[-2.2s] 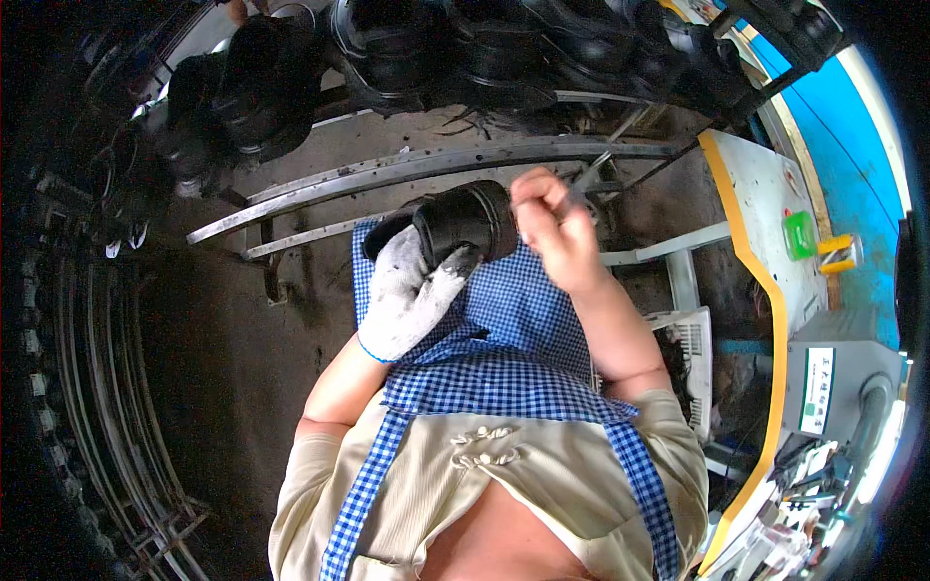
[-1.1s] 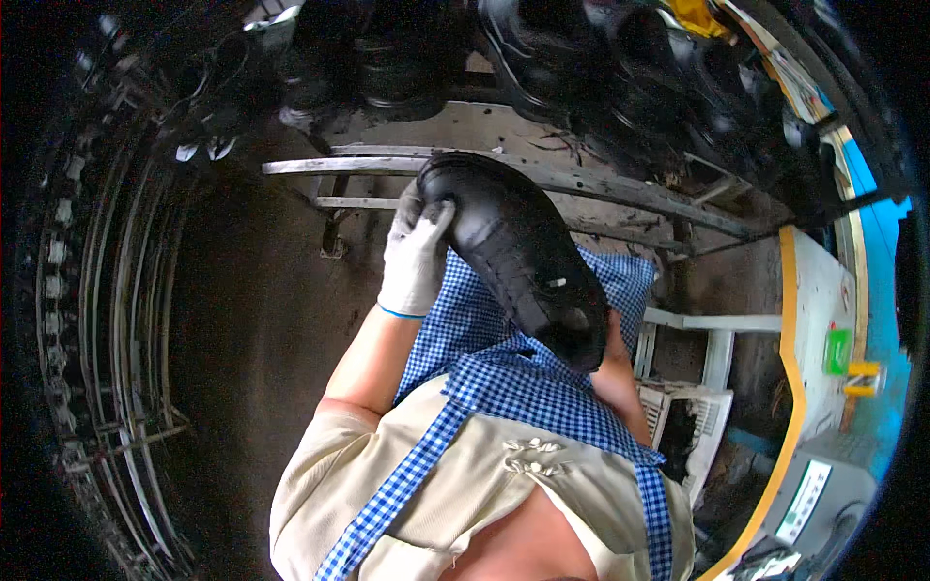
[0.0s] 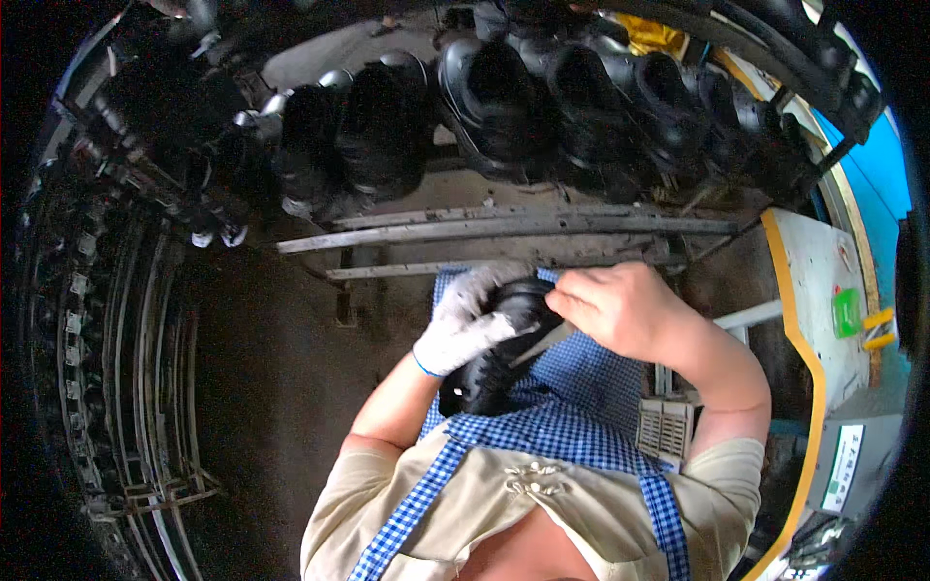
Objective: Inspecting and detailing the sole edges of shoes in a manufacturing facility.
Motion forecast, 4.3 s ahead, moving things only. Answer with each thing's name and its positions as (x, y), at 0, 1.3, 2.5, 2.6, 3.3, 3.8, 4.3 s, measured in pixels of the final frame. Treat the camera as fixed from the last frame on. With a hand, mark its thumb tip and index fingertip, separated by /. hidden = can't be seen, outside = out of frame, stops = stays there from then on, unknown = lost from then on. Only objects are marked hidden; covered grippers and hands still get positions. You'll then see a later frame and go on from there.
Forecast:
black leather shoe: (497, 349) (514, 358) (506, 353) (504, 353) (502, 353) stops
thin metal trimming knife: (543, 343) (581, 346) (576, 311) (561, 324) (574, 341) (544, 368) (554, 365)
left hand: (527, 323)/(526, 277) (538, 339)/(539, 295) (518, 331)/(516, 280) (521, 335)/(517, 283) (523, 332)/(519, 284) (529, 336)/(529, 289) (526, 338)/(525, 291)
right hand: (566, 312)/(564, 303) (576, 328)/(571, 315) (551, 312)/(551, 286) (551, 316)/(552, 294) (562, 313)/(555, 298) (568, 321)/(561, 313) (567, 327)/(568, 322)

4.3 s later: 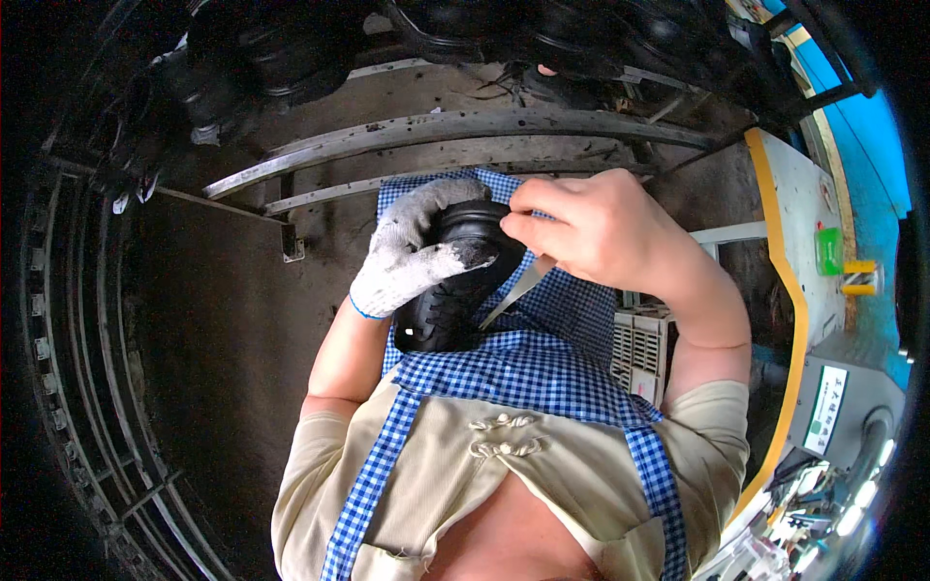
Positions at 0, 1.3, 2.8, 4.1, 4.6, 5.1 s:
black leather shoe: (456, 283) (417, 219) (525, 200) hidden hidden hidden
left hand: (483, 255)/(479, 198) (288, 186)/(332, 152) (348, 222)/(352, 145) (341, 242)/(347, 218) (357, 245)/(363, 226) (369, 242)/(372, 224)
right hand: (534, 240)/(534, 233) (516, 300)/(529, 234) (632, 297)/(656, 169) unknown

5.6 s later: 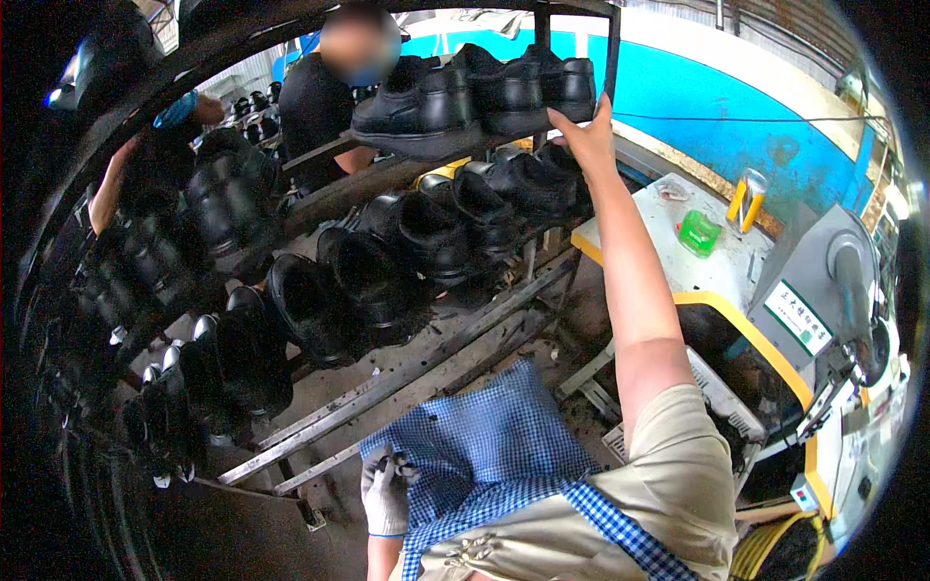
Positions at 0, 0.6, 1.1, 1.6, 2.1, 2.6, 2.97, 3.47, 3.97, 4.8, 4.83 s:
black leather shoe: (568, 87) (567, 333) (408, 425) (403, 429) (394, 436) (372, 431) (400, 434) (384, 421) (366, 431) (386, 432) (386, 430)
thin metal trimming knife: hidden hidden hidden (468, 358) (458, 435) (461, 415) (463, 401) (438, 404) (403, 413) (416, 396) (418, 395)
left hand: (385, 462)/(382, 452) (403, 461)/(401, 435) (419, 438)/(421, 418) (427, 448)/(422, 427) (431, 452)/(421, 428) (400, 446)/(391, 428) (361, 440)/(387, 415) (401, 445)/(394, 424) (402, 445)/(394, 428) (419, 449)/(411, 429) (418, 448)/(411, 429)
right hand: (550, 114)/(595, 98) (604, 374)/(634, 270) (449, 424)/(433, 389) (438, 400)/(435, 396) (436, 422)/(422, 414) (457, 459)/(453, 454) (429, 430)/(433, 403) (448, 416)/(431, 397) (439, 432)/(411, 416) (427, 412)/(413, 387) (428, 413)/(415, 388)

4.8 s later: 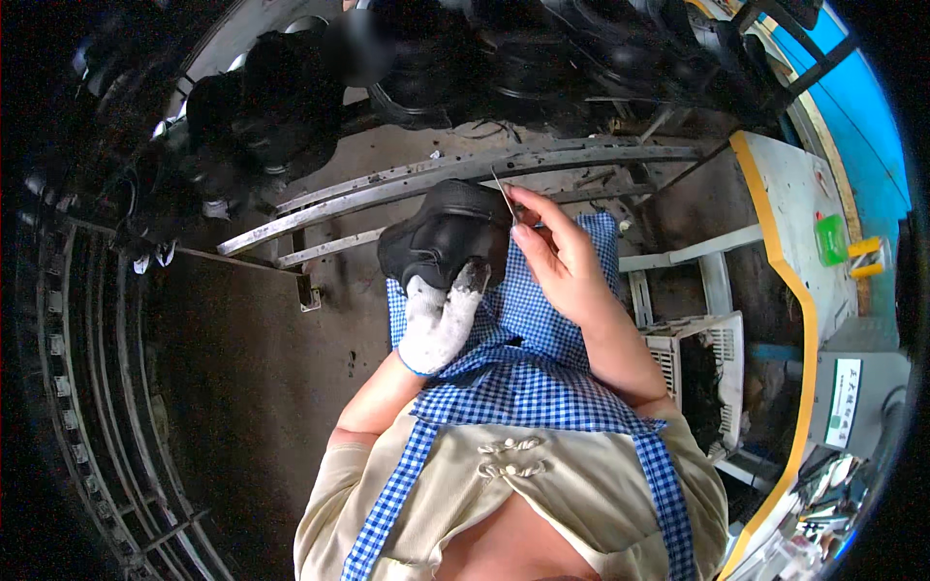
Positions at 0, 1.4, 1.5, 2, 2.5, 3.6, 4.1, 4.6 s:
black leather shoe: (448, 235) (434, 291) (451, 300) (470, 326) (483, 334) (439, 273) (499, 233) (602, 251)
thin metal trimming knife: (509, 203) (543, 223) (536, 218) (522, 324) (543, 314) hidden (635, 218) hidden
left hand: (475, 271)/(476, 242) (435, 256)/(406, 192) (453, 270)/(434, 200) (493, 303)/(497, 229) (504, 328)/(516, 260) (317, 241)/(344, 211) (374, 226)/(384, 209) (397, 246)/(435, 212)
right hand: (511, 232)/(510, 193) (558, 238)/(540, 228) (548, 245)/(535, 213) (551, 284)/(553, 270) (557, 291)/(561, 280) (533, 334)/(546, 265) (595, 258)/(596, 228) (678, 329)/(679, 239)

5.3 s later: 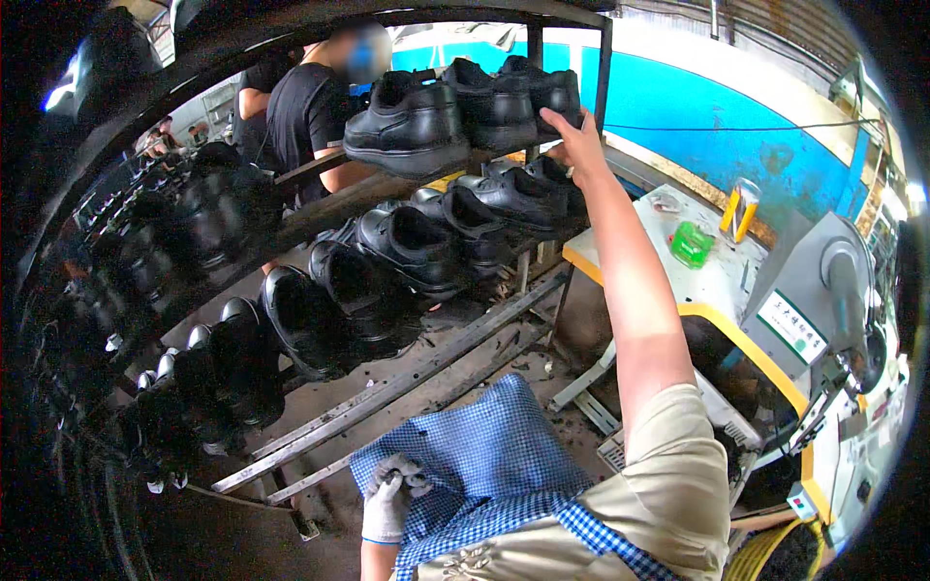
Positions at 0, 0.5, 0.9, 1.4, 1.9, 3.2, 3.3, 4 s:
black leather shoe: (493, 105) (495, 102) (638, 212) (423, 427) (380, 473) (407, 434) stops
left hand: (396, 476)/(402, 462) (395, 472)/(398, 460) (402, 477)/(407, 467) (357, 454)/(351, 432) (375, 459)/(344, 423) (356, 472)/(374, 460) (363, 474)/(382, 462) (382, 459)/(373, 439)
right hand: (546, 115)/(574, 110) (491, 141)/(542, 103) (714, 296)/(712, 256) (514, 443)/(495, 392) (476, 428)/(471, 421) (448, 455)/(440, 391) stops

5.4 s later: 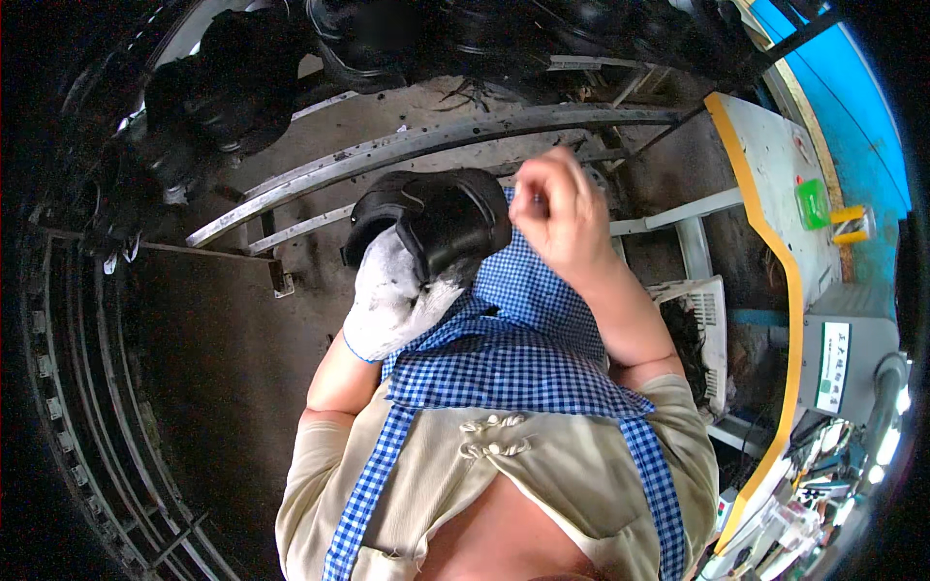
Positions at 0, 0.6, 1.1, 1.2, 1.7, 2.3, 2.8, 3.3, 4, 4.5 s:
black leather shoe: (433, 222) (452, 204) (402, 190) (394, 190) (388, 198) (431, 206) (704, 115) hidden hidden hidden
thin metal trimming knife: hidden (513, 191) (466, 180) (461, 179) (447, 182) (539, 221) (723, 226) (745, 119) hidden (826, 267)
left hand: (469, 271)/(473, 237) (415, 223)/(433, 185) (432, 259)/(431, 210) (436, 251)/(437, 205) (430, 245)/(430, 216) (426, 262)/(427, 220) (456, 336)/(515, 271) (444, 279)/(462, 253) (459, 270)/(474, 249) (451, 264)/(495, 214)
right hand: (521, 186)/(526, 172) (517, 215)/(512, 160) (511, 230)/(487, 192) (509, 240)/(479, 188) (482, 236)/(459, 189) (492, 250)/(514, 182) (663, 211)/(705, 193) unknown

